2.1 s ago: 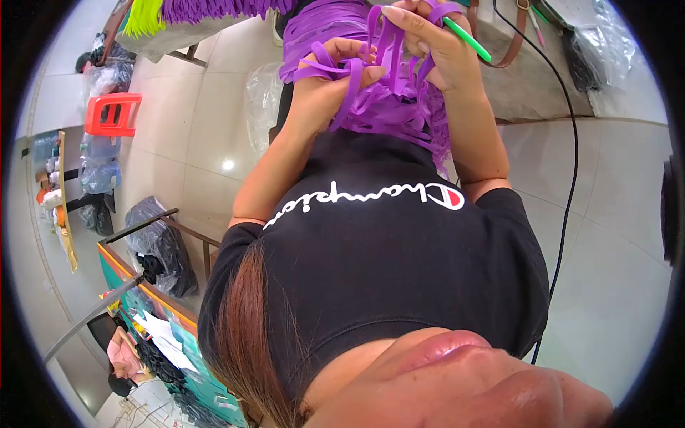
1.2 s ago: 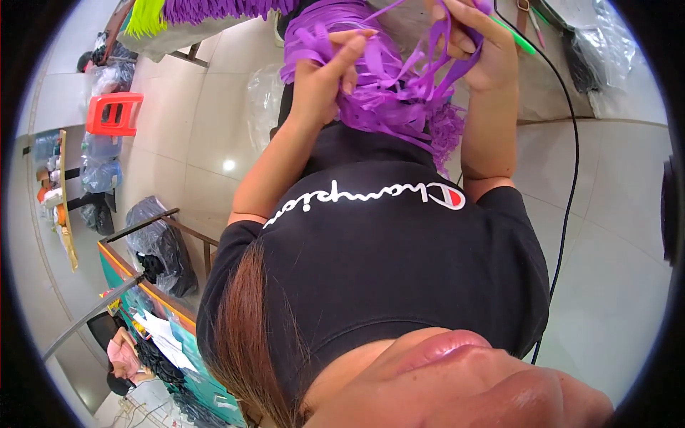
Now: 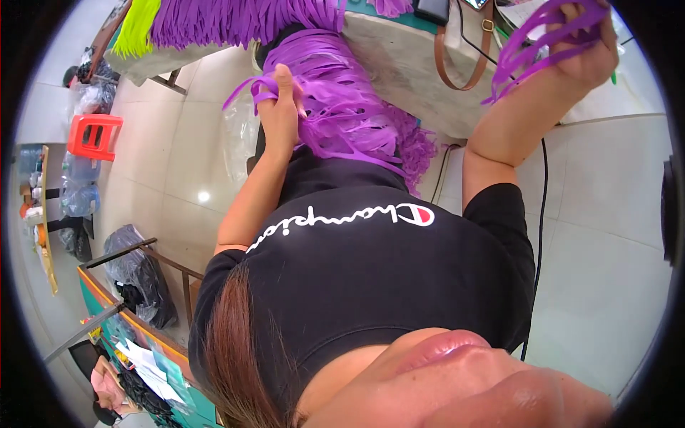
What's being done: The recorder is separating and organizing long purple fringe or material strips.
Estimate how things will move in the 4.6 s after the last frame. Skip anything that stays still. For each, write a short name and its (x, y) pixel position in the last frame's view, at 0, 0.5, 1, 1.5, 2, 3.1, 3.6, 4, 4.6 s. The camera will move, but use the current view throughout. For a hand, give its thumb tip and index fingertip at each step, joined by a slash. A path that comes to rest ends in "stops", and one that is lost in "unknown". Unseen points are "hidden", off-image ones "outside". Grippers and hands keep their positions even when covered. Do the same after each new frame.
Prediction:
green-handled pick tool: (613, 77) outside outside hidden hidden (381, 77) (415, 76) (475, 86) (457, 88)
tangled bunch of purple strips: (342, 116) (368, 132) (344, 105) (268, 43) (277, 40) (311, 80) (332, 88) (311, 84) (321, 87)
purple slotted strap: (541, 41) (398, 33) (360, 2) outside outside hidden hidden hidden hidden
left hand: (288, 70)/(288, 88) (396, 96)/(392, 65) (337, 61)/(355, 67) outside/(206, 3) (266, 28)/(287, 34) (288, 33)/(320, 27) (298, 46)/(325, 50) (197, 54)/(227, 38) (244, 40)/(274, 32)

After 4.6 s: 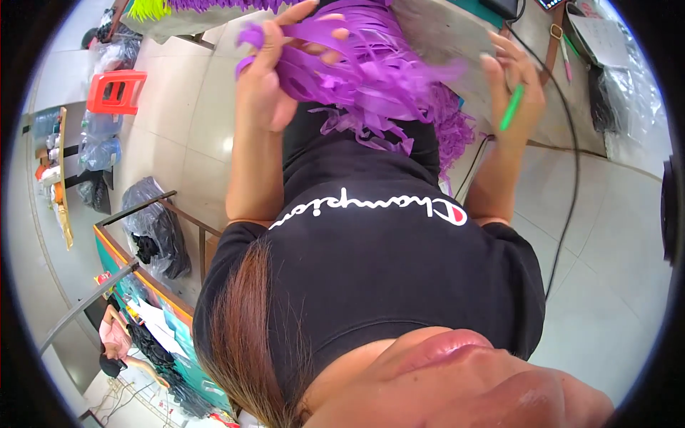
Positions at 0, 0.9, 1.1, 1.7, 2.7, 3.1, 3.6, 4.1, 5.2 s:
green-handled pick tool: (512, 107) (438, 34) (526, 20) (567, 23) hidden hidden hidden hidden (464, 70)
tangled bunch of purple strips: (353, 80) (363, 93) (358, 84) (367, 95) (376, 100) (383, 110) (382, 99) (373, 107) (386, 109)
purple slotted strap: hidden (344, 28) (438, 26) (453, 22) (422, 29) (418, 49) (382, 17) (378, 35) (399, 70)
left hand: (259, 21)/(299, 8) (355, 73)/(338, 26) (297, 35)/(297, 8) (356, 39)/(365, 37) (408, 52)/(429, 45) (417, 87)/(432, 87) (402, 42)/(419, 44) (381, 50)/(396, 40) (409, 90)/(416, 31)
right hand: (500, 54)/(502, 52) (370, 21)/(415, 26) outside outside unknown

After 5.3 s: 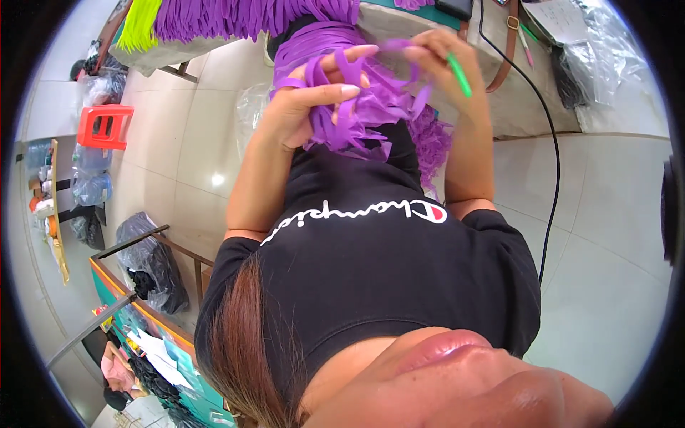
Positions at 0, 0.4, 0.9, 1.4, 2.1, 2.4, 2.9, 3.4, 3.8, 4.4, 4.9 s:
green-handled pick tool: (459, 75) (487, 95) (441, 4) (385, 1) (310, 10) (367, 18) (393, 47) (442, 29) (409, 41) (446, 105) (445, 51)
tangled bunch of purple strips: (355, 111) (340, 103) (308, 104) (278, 59) (287, 54) (311, 67) (331, 83) (336, 70) (339, 78) (302, 84) (336, 80)
purple slotted strap: (348, 86) (308, 85) (323, 5) outside hidden hidden hidden hidden hidden hidden hidden
purple slotted strap: hidden hidden hidden hidden hidden (295, 31) (310, 33) (357, 24) (332, 45) (222, 48) (326, 36)
left hand: (354, 88)/(364, 49) (313, 79)/(333, 27) (217, 75)/(240, 8) (218, 4)/outside (240, 16)/outside (254, 13)/(288, 0) (317, 33)/outside (267, 14)/outside (321, 24)/(327, 32) (151, 50)/(160, 41) (309, 14)/(319, 17)
right hand: (412, 55)/(440, 63) (468, 82)/(486, 82) (380, 13)/(411, 8) unknown

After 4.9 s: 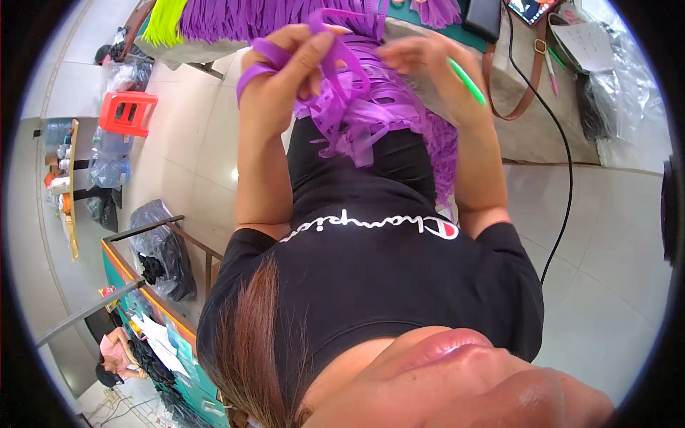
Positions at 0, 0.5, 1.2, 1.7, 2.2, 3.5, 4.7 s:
green-handled pick tool: (466, 80) (524, 27) outside (535, 10) (532, 24) (481, 119) hidden
tangled bunch of purple strips: (348, 107) (345, 112) (355, 111) (362, 106) (328, 96) (348, 83) (313, 133)
purple slotted strap: (340, 59) (387, 26) (417, 34) (432, 53) (452, 79) (471, 78) (348, 66)
purple slotted strap: hidden hidden (312, 48) (298, 59) (255, 73) (223, 84) (275, 69)
left hand: (322, 35)/(334, 37) (235, 35)/(283, 39) (389, 42)/(397, 28) (347, 51)/(345, 50) (204, 12)/outside outside outside
right hand: (415, 48)/(396, 52) outside outside unknown

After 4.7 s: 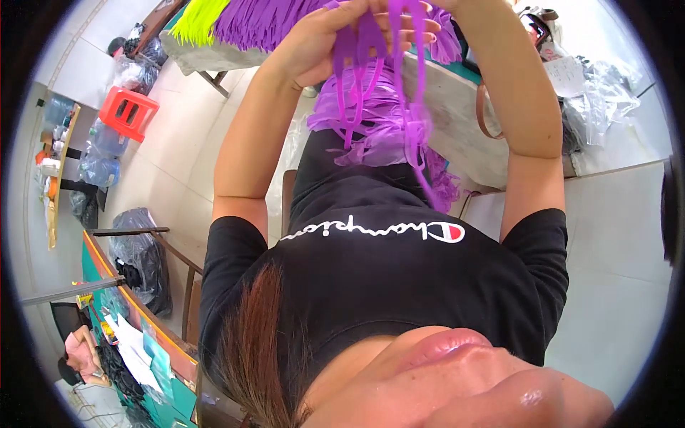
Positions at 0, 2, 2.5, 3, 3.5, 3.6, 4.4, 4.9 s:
green-handled pick tool: hidden hidden (465, 32) (457, 158) (531, 206) (545, 210) (464, 155) (555, 154)
tangled bunch of purple strips: (369, 123) (386, 150) (386, 150) (399, 167) (458, 172) (485, 177) hidden hidden
purple slotted strap: (358, 64) (306, 23) hidden hidden hidden hidden hidden hidden
stack of purple slotted sheets: hidden (384, 132) (384, 132) (384, 132) (384, 132) (384, 132) (373, 107) (414, 133)
left hand: outside/(420, 5) (270, 10)/(296, 13) (334, 153)/(325, 141) (336, 137)/(319, 123) (335, 141)/(333, 158) (330, 131)/(339, 148) (299, 87)/(300, 87) (286, 59)/(271, 43)
right hand: outside outside (431, 11)/(421, 24) (438, 146)/(454, 147) (527, 170)/(532, 181) (549, 177)/(550, 192) (453, 122)/(457, 130) (514, 116)/(533, 134)

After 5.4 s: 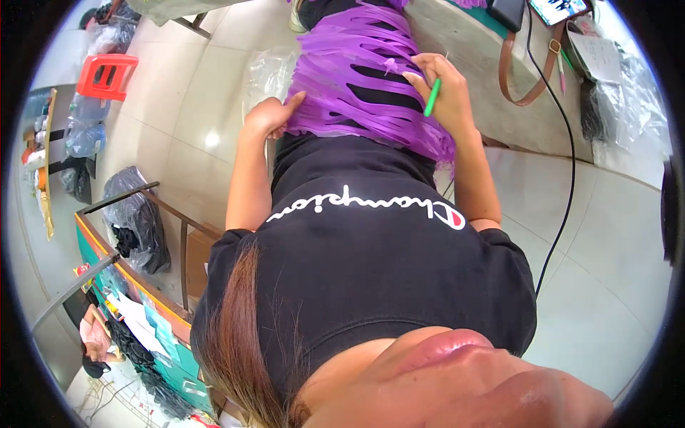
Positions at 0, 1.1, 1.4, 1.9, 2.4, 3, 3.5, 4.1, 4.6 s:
green-handled pick tool: (432, 96) (347, 60) (365, 41) (382, 39) (458, 87) (447, 96) (456, 86) (456, 71) hidden
stack of purple slotted sheets: (359, 94) (355, 99) (343, 84) (340, 77) (377, 65) (377, 73) (365, 70) (363, 67) (382, 93)
left hand: (304, 99)/(280, 125) (283, 95)/(282, 96) (254, 71)/(262, 64) (276, 57)/(289, 49) (355, 25)/(361, 20) (371, 47)/(376, 36) (372, 48)/(368, 34) (378, 48)/(371, 35) (398, 122)/(404, 97)
right hand: (410, 75)/(420, 62) (333, 47)/(348, 38) (340, 32)/(356, 32) (355, 26)/(369, 33) (406, 58)/(448, 63) (407, 55)/(444, 72) (419, 54)/(419, 51) (409, 52)/(403, 54) outside

